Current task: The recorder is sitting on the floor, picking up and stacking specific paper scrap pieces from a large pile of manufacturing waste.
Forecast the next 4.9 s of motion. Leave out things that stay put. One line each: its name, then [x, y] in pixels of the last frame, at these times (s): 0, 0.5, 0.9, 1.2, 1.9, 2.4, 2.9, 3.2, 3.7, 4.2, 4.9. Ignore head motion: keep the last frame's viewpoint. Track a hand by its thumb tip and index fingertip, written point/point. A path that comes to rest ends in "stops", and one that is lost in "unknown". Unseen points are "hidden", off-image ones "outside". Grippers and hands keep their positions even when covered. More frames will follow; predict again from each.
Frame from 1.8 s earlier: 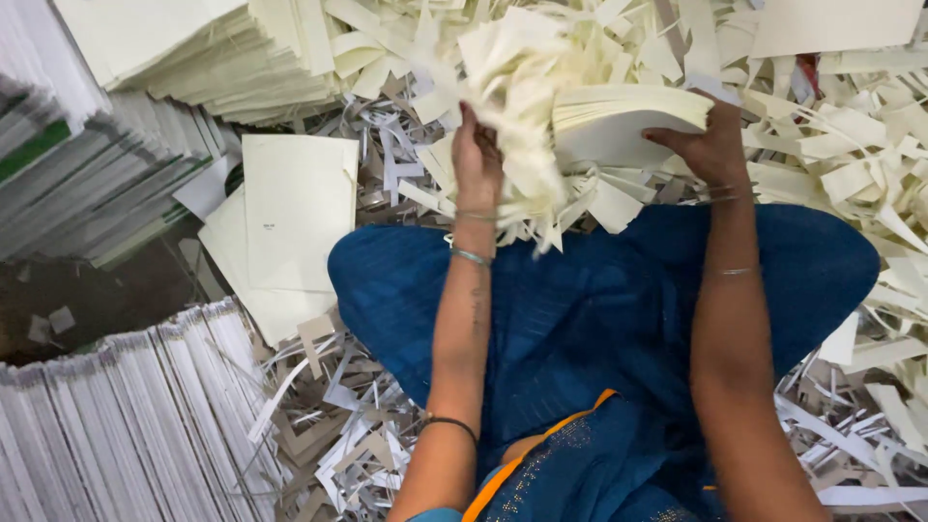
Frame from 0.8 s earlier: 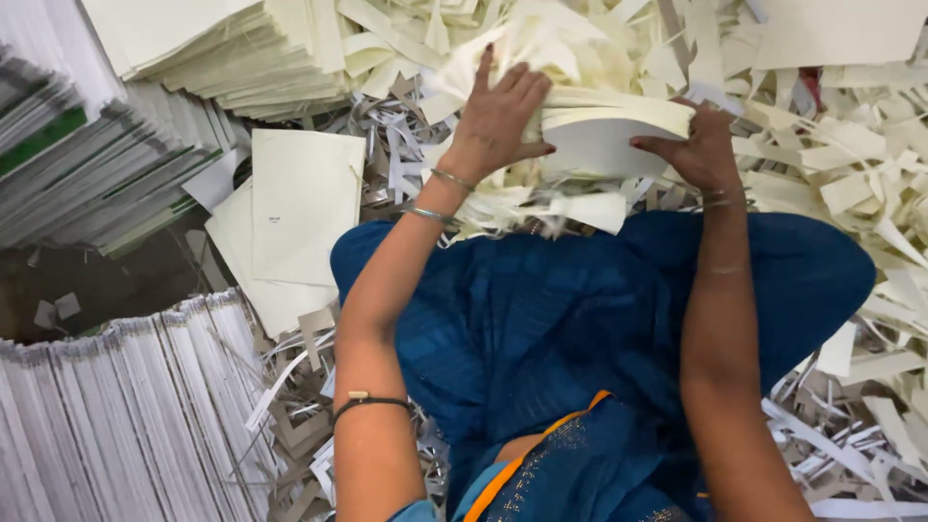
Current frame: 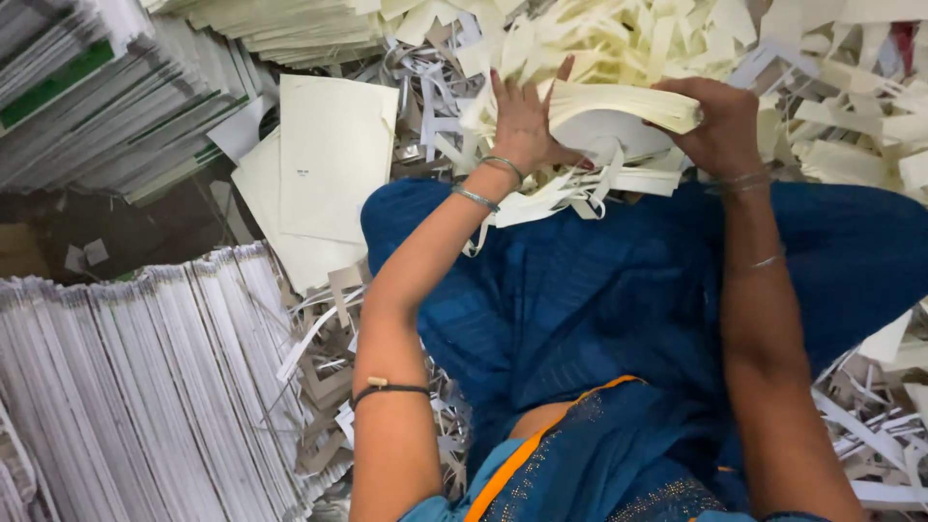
stack of cream die-cut paper sheets: [616, 119] [614, 123] [597, 124] [688, 57] [742, 105] [777, 80] [737, 94] [667, 180] [726, 104] [701, 135] [735, 109]
bunch of cream paper trim strips: [515, 130] [507, 116] [491, 144] [527, 188] [496, 132] [510, 132] [530, 156] [547, 185] [532, 147] [507, 143] [544, 153]
left hand: [585, 171]/[567, 59] [537, 129]/[537, 108] [531, 141]/[525, 119] [522, 159]/[525, 128] [640, 177]/[597, 35] [614, 163]/[596, 98] [612, 184]/[607, 138] [601, 227]/[612, 177] [592, 193]/[580, 123] [602, 189]/[605, 98] [613, 186]/[609, 173]
right hand: [645, 120]/[661, 93] [647, 120]/[654, 92] [622, 115]/[632, 89] [708, 65]/[756, 28] [769, 116]/[851, 86] [844, 108]/[898, 80] [792, 62]/[859, 17] [694, 97]/[681, 78] [782, 78]/[820, 41] [733, 153]/[805, 120] [803, 81]/[866, 29]

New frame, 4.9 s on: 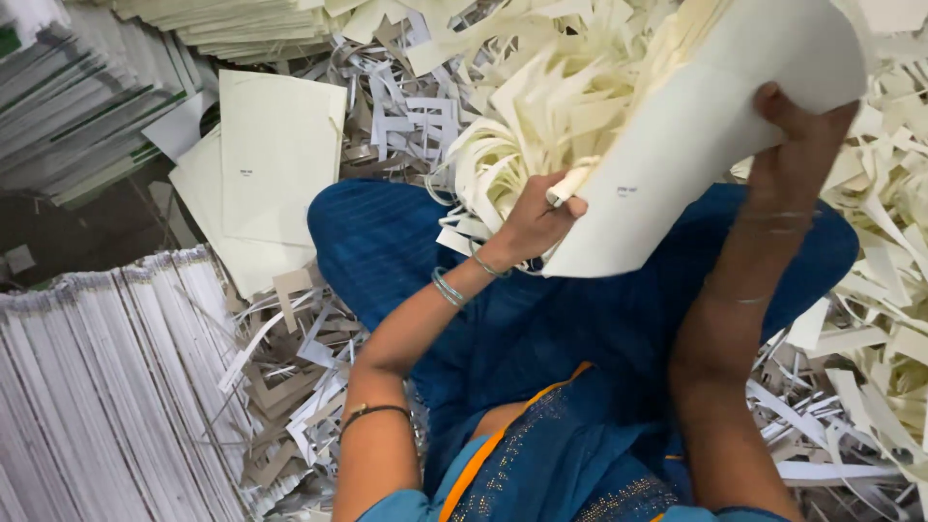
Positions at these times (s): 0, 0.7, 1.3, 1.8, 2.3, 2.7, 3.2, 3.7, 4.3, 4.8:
stack of cream die-cut paper sheets: [703, 123] [680, 105] [648, 152] [702, 128] [777, 108] [846, 89] [803, 121] [589, 108] [592, 103] [549, 103]
bunch of cream paper trim strips: [522, 167] [502, 157] [535, 143] [463, 129] [430, 98] [452, 90] hidden hidden hidden hidden
left hand: [590, 199]/[586, 185] [546, 154]/[537, 131] [547, 194]/[555, 172] [448, 145]/[457, 130] outside [443, 98]/[381, 83] [680, 178]/[689, 155] [560, 143]/[512, 67] [549, 130]/[535, 105] [511, 151]/[497, 140]
right hand: [765, 98]/[820, 50] [744, 97]/[811, 66] [708, 92]/[694, 70] [828, 132]/[849, 108] unknown

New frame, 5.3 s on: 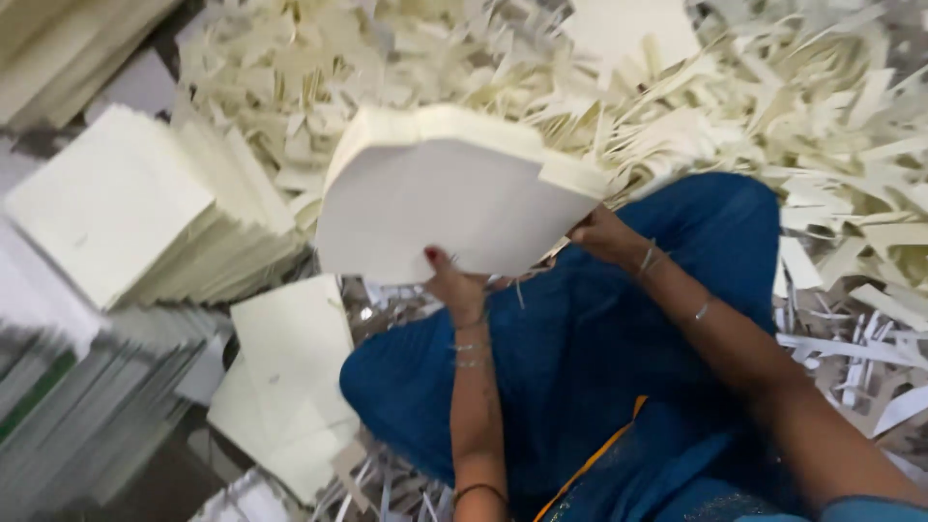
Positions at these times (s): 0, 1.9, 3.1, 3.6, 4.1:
stack of cream die-cut paper sheets: [291, 362] [291, 362] [249, 457] outside outside
left hand: [438, 247]/[435, 240] [578, 318]/[576, 316] [254, 461]/[235, 475] outside outside

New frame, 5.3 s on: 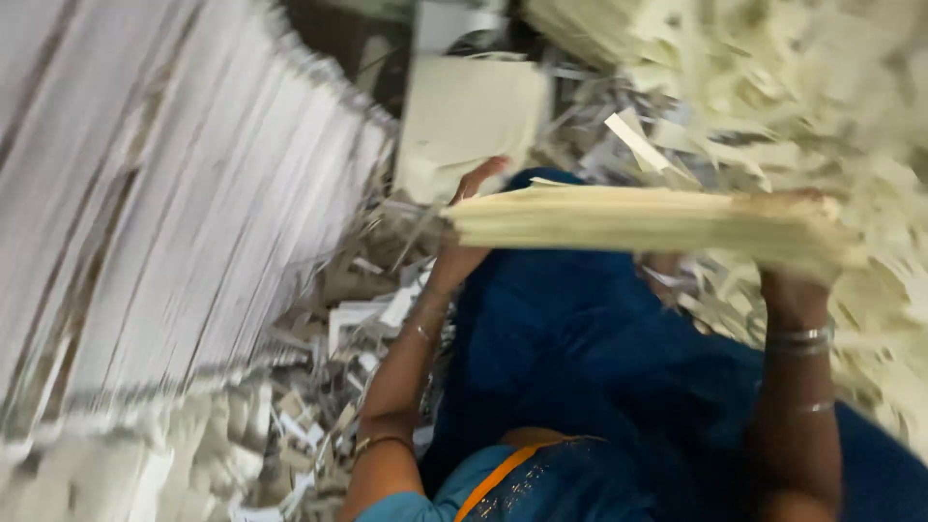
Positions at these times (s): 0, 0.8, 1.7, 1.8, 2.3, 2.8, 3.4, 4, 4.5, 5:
stack of cream die-cut paper sheets: [645, 223] [807, 248] [840, 196] [864, 196] [809, 187] [841, 168] [821, 188] [855, 160] [807, 174] [804, 174]
left hand: [510, 204]/[495, 162] [714, 211]/[721, 183] [757, 168]/[745, 60] [749, 168]/[745, 40] [750, 166]/[757, 119] [762, 164]/[779, 97] [745, 181]/[751, 150] [750, 174]/[770, 125] [718, 179]/[719, 156] [718, 189]/[722, 167]
right hand: [765, 217]/[765, 207] [822, 281]/[861, 260] [845, 239]/[889, 225] [863, 232]/[921, 211] [805, 224]/[840, 210] [882, 219]/[902, 184] [923, 205]/[905, 211] [878, 214]/outside [873, 207]/[907, 199] [893, 194]/[869, 198]

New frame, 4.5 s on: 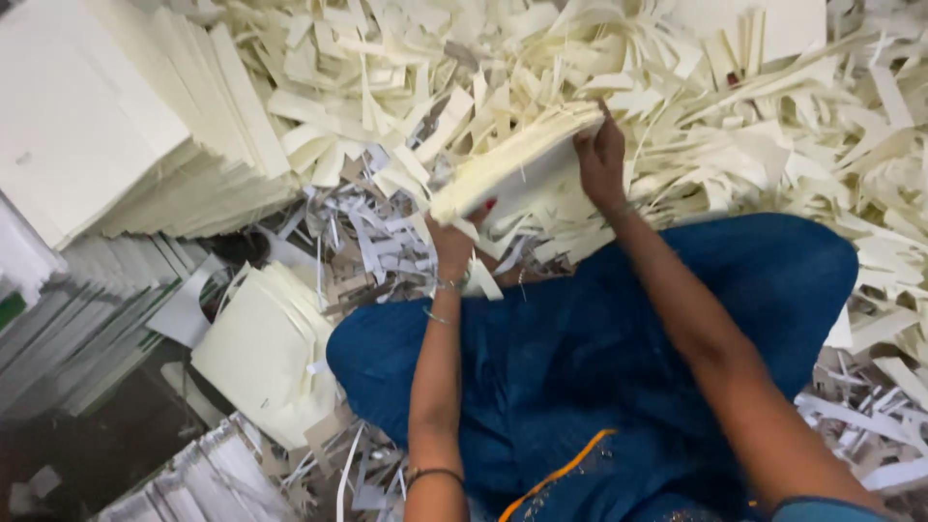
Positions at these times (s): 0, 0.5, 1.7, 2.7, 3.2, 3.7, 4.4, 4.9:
stack of cream die-cut paper sheets: [518, 168] [513, 177] [509, 170] [494, 198] [494, 178] [510, 185] [513, 206] [497, 215]
bunch of cream paper trim strips: hidden hidden hidden [567, 115] [569, 109] [542, 141] [503, 199] [598, 184]
left hand: [485, 209]/[468, 196] [492, 218]/[476, 205] [493, 223]/[482, 216] [484, 239]/[477, 226] [474, 221]/[470, 212] [487, 224]/[468, 196] [499, 242]/[480, 224] [452, 236]/[436, 225]
right hand: [577, 136]/[587, 105] [573, 122]/[568, 133] [576, 109]/[566, 105] [622, 99]/[600, 95] [553, 131]/[555, 124] [530, 148]/[550, 124] [486, 215]/[498, 197] [718, 132]/[690, 172]

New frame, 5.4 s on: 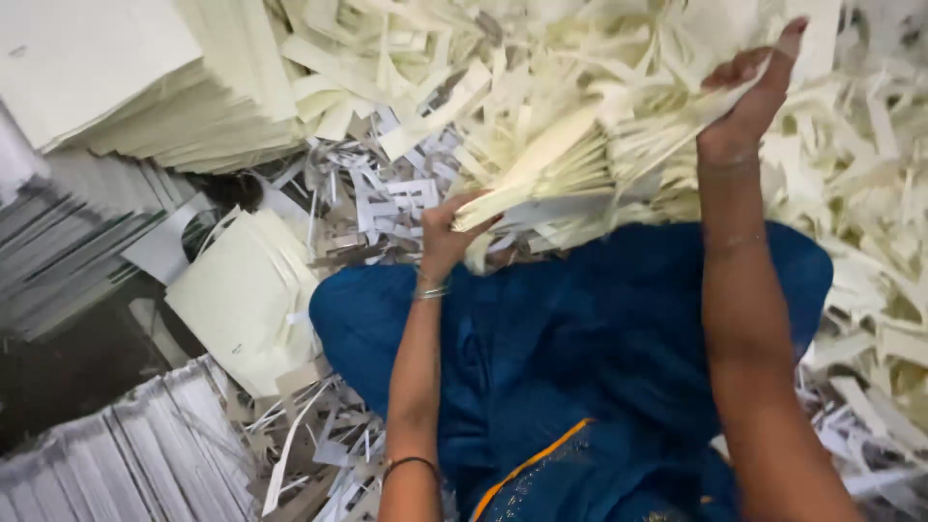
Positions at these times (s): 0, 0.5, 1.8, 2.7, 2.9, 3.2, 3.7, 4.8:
stack of cream die-cut paper sheets: [544, 188] [522, 184] [535, 167] [534, 162] [529, 165] [538, 159] [542, 160] [545, 145]
bunch of cream paper trim strips: [682, 109] [577, 112] [556, 118] [586, 112] [585, 107] [596, 109] [584, 107] [724, 60]
left hand: [494, 210]/[481, 187] [491, 207]/[473, 180] [515, 187]/[499, 164] [525, 162]/[493, 147] [527, 157]/[501, 133] [524, 149]/[500, 121] [526, 155]/[503, 126] [509, 152]/[487, 118]
right hand: [805, 32]/[770, 54] [542, 211]/[546, 112] [568, 157]/[561, 151] [704, 76]/[700, 54] [547, 168]/[568, 130] [577, 138]/[580, 119] [577, 149]/[574, 135] [738, 80]/[824, 67]

